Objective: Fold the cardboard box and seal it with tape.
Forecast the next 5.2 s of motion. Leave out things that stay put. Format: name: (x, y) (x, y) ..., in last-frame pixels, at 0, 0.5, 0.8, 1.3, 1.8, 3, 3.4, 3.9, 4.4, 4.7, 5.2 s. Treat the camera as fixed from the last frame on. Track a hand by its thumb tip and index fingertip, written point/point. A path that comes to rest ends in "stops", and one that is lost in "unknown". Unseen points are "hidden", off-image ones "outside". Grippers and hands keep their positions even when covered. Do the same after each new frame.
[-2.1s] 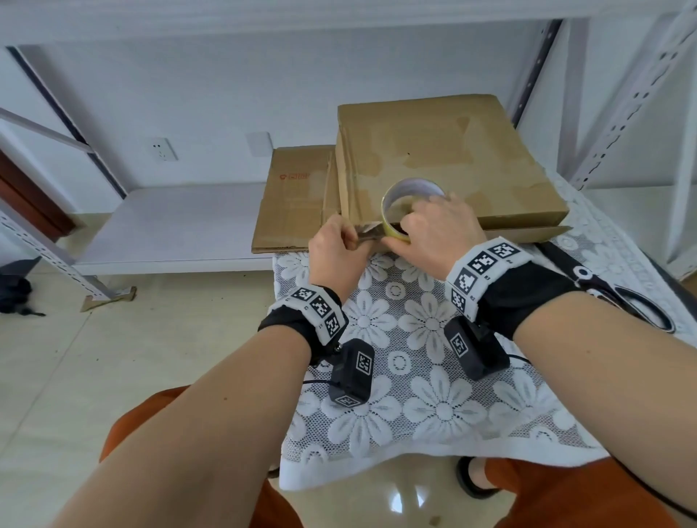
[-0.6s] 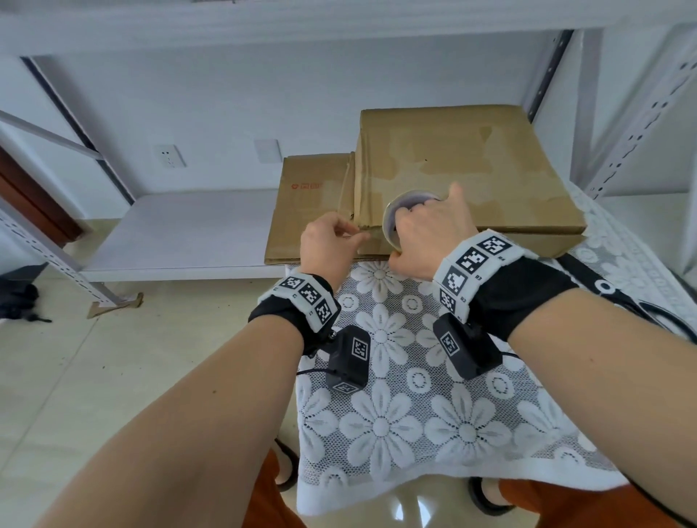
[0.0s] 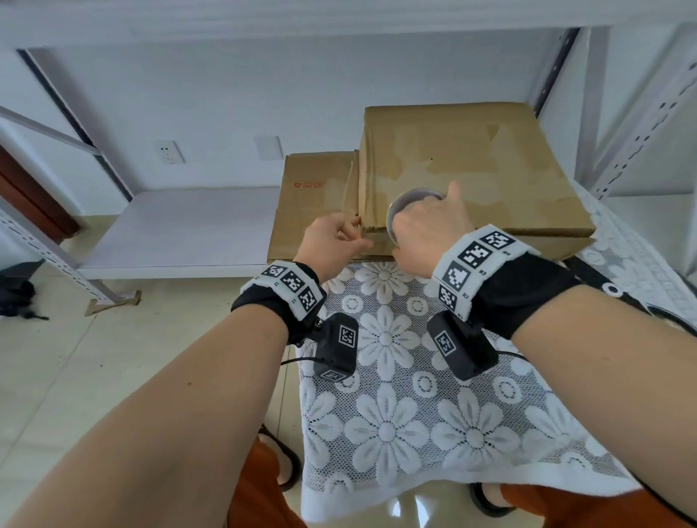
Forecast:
brown cardboard box: (466, 176) (467, 176) (466, 177) (472, 178) (476, 177) (487, 176) (484, 176) (485, 176) (482, 179) (483, 178) (482, 172)
roll of clear yellowish tape: (416, 216) (414, 225) (412, 217) (411, 205) (423, 191) (448, 226) (467, 225) (500, 214) (504, 224) hidden hidden
left hand: (371, 243)/(354, 243) (370, 251)/(356, 248) (363, 253)/(348, 252) (368, 242)/(343, 248) (388, 255)/(355, 221) (397, 247)/(383, 249) (399, 240)/(386, 253) (392, 247)/(380, 253) (392, 242)/(382, 254) (385, 239)/(372, 253) (382, 251)/(371, 245)
right hand: (400, 241)/(418, 241) (405, 254)/(419, 252) (409, 239)/(427, 250) (389, 232)/(425, 238) (402, 227)/(437, 238) (431, 243)/(446, 236) (451, 233)/(463, 235) (449, 241)/(462, 237) (446, 241)/(450, 240) (428, 230)/(443, 232) (430, 230)/(442, 238)

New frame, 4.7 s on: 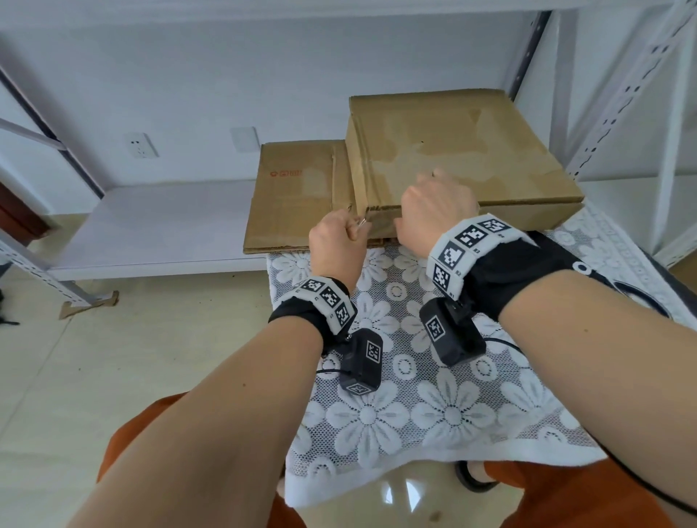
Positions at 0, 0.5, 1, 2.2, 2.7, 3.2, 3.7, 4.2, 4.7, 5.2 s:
roll of clear yellowish tape: hidden hidden hidden hidden hidden hidden hidden (421, 237) (416, 239) (427, 224)
left hand: (362, 226)/(349, 240) (360, 239)/(348, 233) (368, 219)/(343, 228) (375, 214)/(353, 216) (372, 217)/(348, 224) (373, 219)/(361, 202) (381, 221)/(381, 188) (383, 214)/(384, 189) stops
right hand: (404, 216)/(418, 217) (406, 215)/(417, 222) (401, 211)/(410, 217) (391, 204)/(405, 213) (403, 204)/(407, 216) (401, 203)/(406, 215) (397, 217)/(416, 218) (393, 239)/(411, 241) (411, 268)/(425, 265) (413, 240)/(412, 235)

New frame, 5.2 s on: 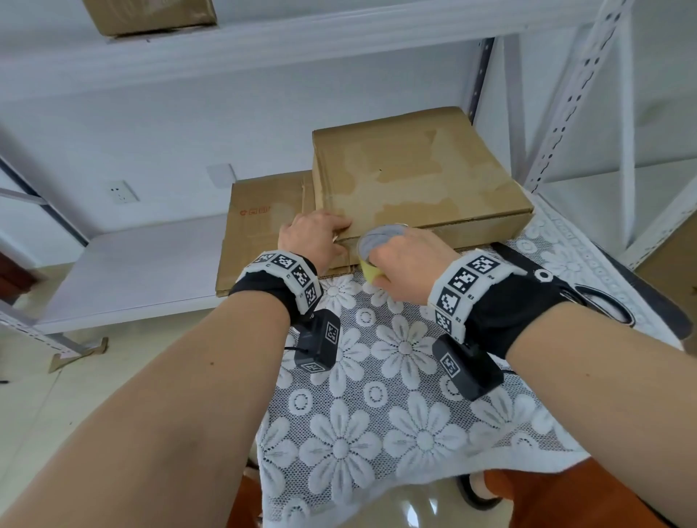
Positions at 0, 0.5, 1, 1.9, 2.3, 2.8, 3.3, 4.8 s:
roll of clear yellowish tape: (383, 251) (387, 248) (405, 238) (439, 228) (445, 224) (459, 220) (461, 217) (468, 217)
left hand: (343, 245)/(348, 215) (342, 245)/(348, 214) (346, 244)/(349, 214) (344, 245)/(348, 220) (346, 246)/(348, 216) (346, 247)/(347, 222) (370, 253)/(358, 217) (393, 237)/(388, 209)
right hand: (371, 268)/(370, 263) (377, 272)/(382, 268) (396, 265)/(402, 248) (419, 247)/(422, 257) (417, 243)/(422, 262) (420, 228)/(419, 241) (415, 227)/(417, 238) (438, 238)/(454, 244)

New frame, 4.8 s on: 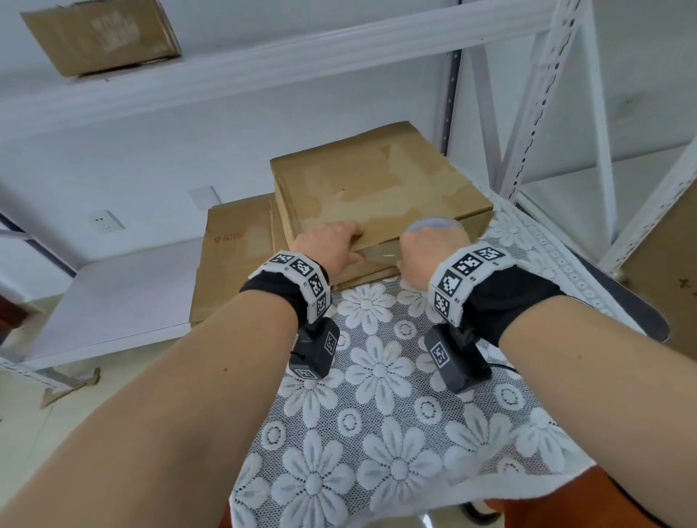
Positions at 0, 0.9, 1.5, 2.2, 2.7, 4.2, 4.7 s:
roll of clear yellowish tape: (432, 234) (451, 223) (451, 220) (449, 224) (426, 234) (448, 235) (457, 228)
left hand: (364, 256)/(358, 228) (363, 256)/(359, 228) (358, 248)/(368, 239) (387, 242)/(378, 233) (371, 243)/(363, 240) (385, 238)/(386, 227) (383, 242)/(383, 227)
right hand: (406, 256)/(420, 262) (431, 240)/(433, 259) (431, 234)/(431, 253) (424, 236)/(425, 253) (386, 247)/(412, 259) (424, 257)/(435, 257) (446, 250)/(449, 237)

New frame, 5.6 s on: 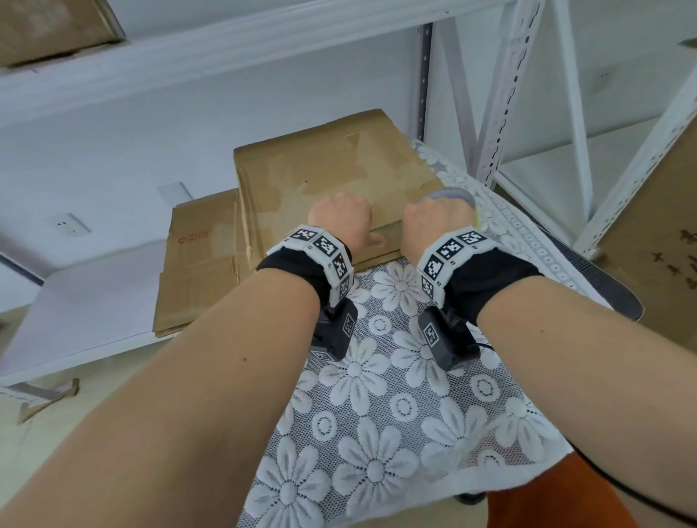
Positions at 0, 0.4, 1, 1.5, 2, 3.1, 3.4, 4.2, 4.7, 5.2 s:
roll of clear yellowish tape: (449, 207) (449, 206) (433, 239) (441, 220) (478, 198) (484, 194) (480, 197) (489, 184) (495, 176) (480, 169)
left hand: (383, 236)/(355, 231) (398, 225)/(366, 218) (399, 227)/(365, 221) (396, 227)/(361, 225) (390, 237)/(356, 227) (424, 225)/(397, 204) (432, 212)/(413, 199) (420, 223)/(401, 212) (425, 219)/(403, 206) (418, 221)/(403, 209)
right hand: (422, 223)/(424, 240) (423, 220)/(426, 241) (428, 265)/(444, 264) (433, 246)/(455, 248) (459, 216)/(465, 232) (458, 214)/(456, 225) (455, 217)/(458, 222) unknown

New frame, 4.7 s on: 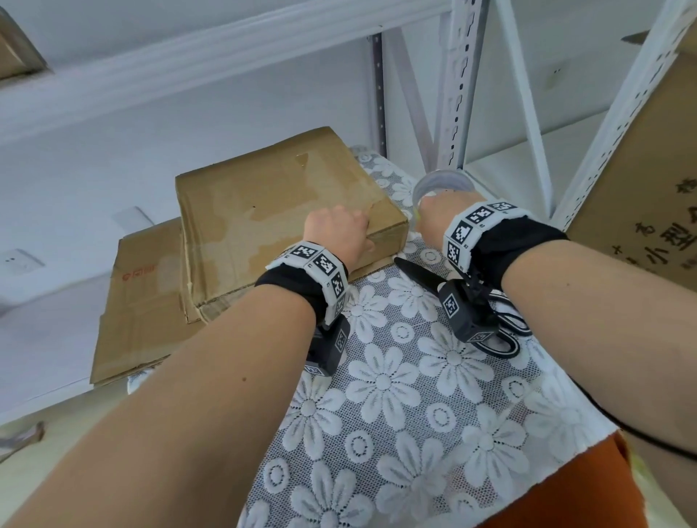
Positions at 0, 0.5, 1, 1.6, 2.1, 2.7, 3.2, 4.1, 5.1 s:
brown cardboard box: (283, 216) (283, 212) (265, 222) (265, 248) stops
roll of clear yellowish tape: (442, 191) (426, 185) (406, 205) (418, 243) (418, 246) (420, 259) (423, 238) (419, 258) (426, 261)
black and white scissors: (454, 296) (454, 296) (454, 296) hidden hidden hidden hidden hidden (473, 287)
left hand: (376, 239)/(354, 227) (369, 242)/(353, 231) (307, 248)/(325, 237) (326, 298)/(340, 270) (362, 280)/(371, 267) (363, 278)/(372, 260) (367, 278)/(363, 259) (397, 261)/(375, 241) (394, 263)/(372, 247)
right hand: (431, 228)/(435, 227) (423, 205)/(419, 217) (395, 230)/(397, 231) (413, 267)/(409, 279) (421, 275)/(409, 279) (400, 280)/(416, 291) (415, 260)/(417, 264) (413, 269)/(406, 272) (477, 317)/(496, 306)

